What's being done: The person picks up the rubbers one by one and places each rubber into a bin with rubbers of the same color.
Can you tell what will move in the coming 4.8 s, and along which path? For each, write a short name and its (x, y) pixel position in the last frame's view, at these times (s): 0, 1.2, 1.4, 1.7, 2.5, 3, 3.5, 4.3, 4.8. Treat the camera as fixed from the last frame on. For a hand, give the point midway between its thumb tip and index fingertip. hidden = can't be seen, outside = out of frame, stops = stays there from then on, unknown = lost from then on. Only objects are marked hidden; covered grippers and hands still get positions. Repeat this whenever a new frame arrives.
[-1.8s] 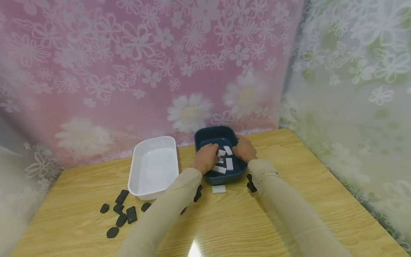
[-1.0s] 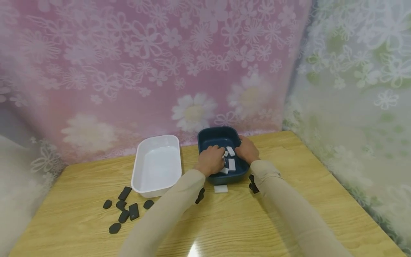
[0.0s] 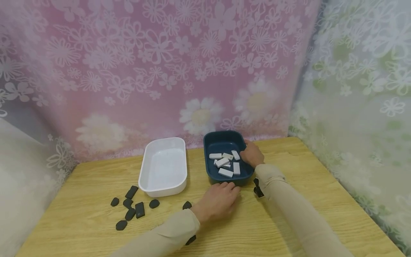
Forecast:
white rectangular rubber: hidden hidden hidden (223, 207) (218, 180) (223, 151) (227, 148) (226, 156) (228, 156)
left hand: (240, 194) (231, 201) (229, 204) (224, 206) (222, 183) (227, 154) (231, 149) (228, 153) (228, 154)

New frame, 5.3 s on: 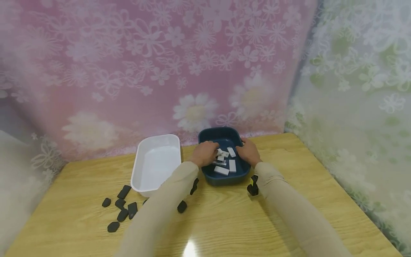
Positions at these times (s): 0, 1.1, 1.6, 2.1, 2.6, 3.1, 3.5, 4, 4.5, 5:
black polygonal rubber: (182, 207) (182, 207) (182, 207) (182, 207) (182, 207) (182, 207) (182, 208) (183, 206) (186, 205) (170, 167)
left hand: (222, 151) (161, 148) (142, 155) (141, 159) (142, 160) (144, 161) stops
right hand: (243, 142) (226, 131) (188, 140) (181, 143) (178, 152) (172, 202) (180, 210) (184, 205) (187, 205) (172, 170)

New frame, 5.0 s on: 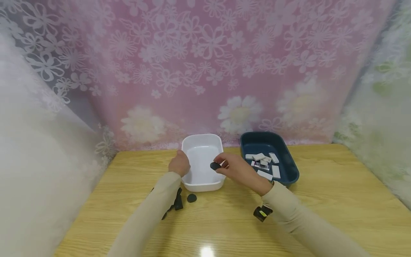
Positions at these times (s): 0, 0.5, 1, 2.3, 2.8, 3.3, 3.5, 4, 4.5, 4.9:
black polygonal rubber: (215, 166) (204, 163) (200, 166) (202, 169) stops
black rounded rubber: (192, 198) (192, 198) (192, 198) (192, 198) (192, 198) (191, 201) (191, 201) (198, 200) (206, 161) (205, 158)
right hand: (219, 169) (208, 164) (205, 168) (211, 172) (204, 200) (196, 201) (194, 201) (201, 200) (210, 163) (209, 160)

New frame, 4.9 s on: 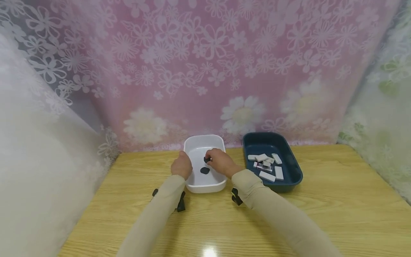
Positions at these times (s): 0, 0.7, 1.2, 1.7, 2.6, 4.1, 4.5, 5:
small black rounded rubber: (155, 192) (155, 192) (155, 192) (155, 192) (155, 192) (172, 164) (196, 167) (202, 175)
left hand: (190, 160) (190, 160) (190, 160) (190, 160) (163, 175) (180, 166) (202, 169) (205, 176)
right hand: (211, 161) (214, 166) (226, 145) (229, 152) stops

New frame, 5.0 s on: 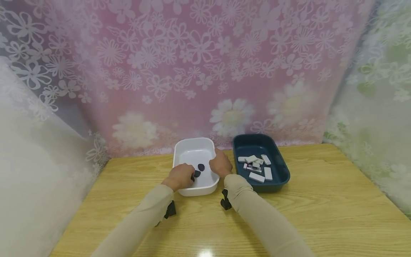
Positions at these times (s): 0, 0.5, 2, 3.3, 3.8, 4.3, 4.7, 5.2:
black rectangular rubber: hidden hidden (163, 187) (192, 162) (192, 168) (188, 170) stops
left hand: (195, 179) (196, 168) (166, 189) (195, 165) (193, 169) (191, 162) (169, 173) (170, 205)

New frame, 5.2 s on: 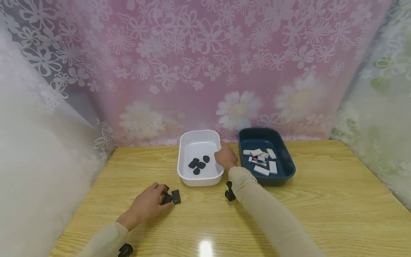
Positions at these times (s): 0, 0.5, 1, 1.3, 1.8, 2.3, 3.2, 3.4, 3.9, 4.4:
black hexagonal rubber: (159, 208) (159, 207) (158, 207) (157, 206) (175, 171) (202, 164) (208, 174) stops
left hand: (175, 196) (173, 197) (171, 204) (169, 208) (185, 172) (209, 168) (214, 172) (205, 164) (169, 170) (168, 188)

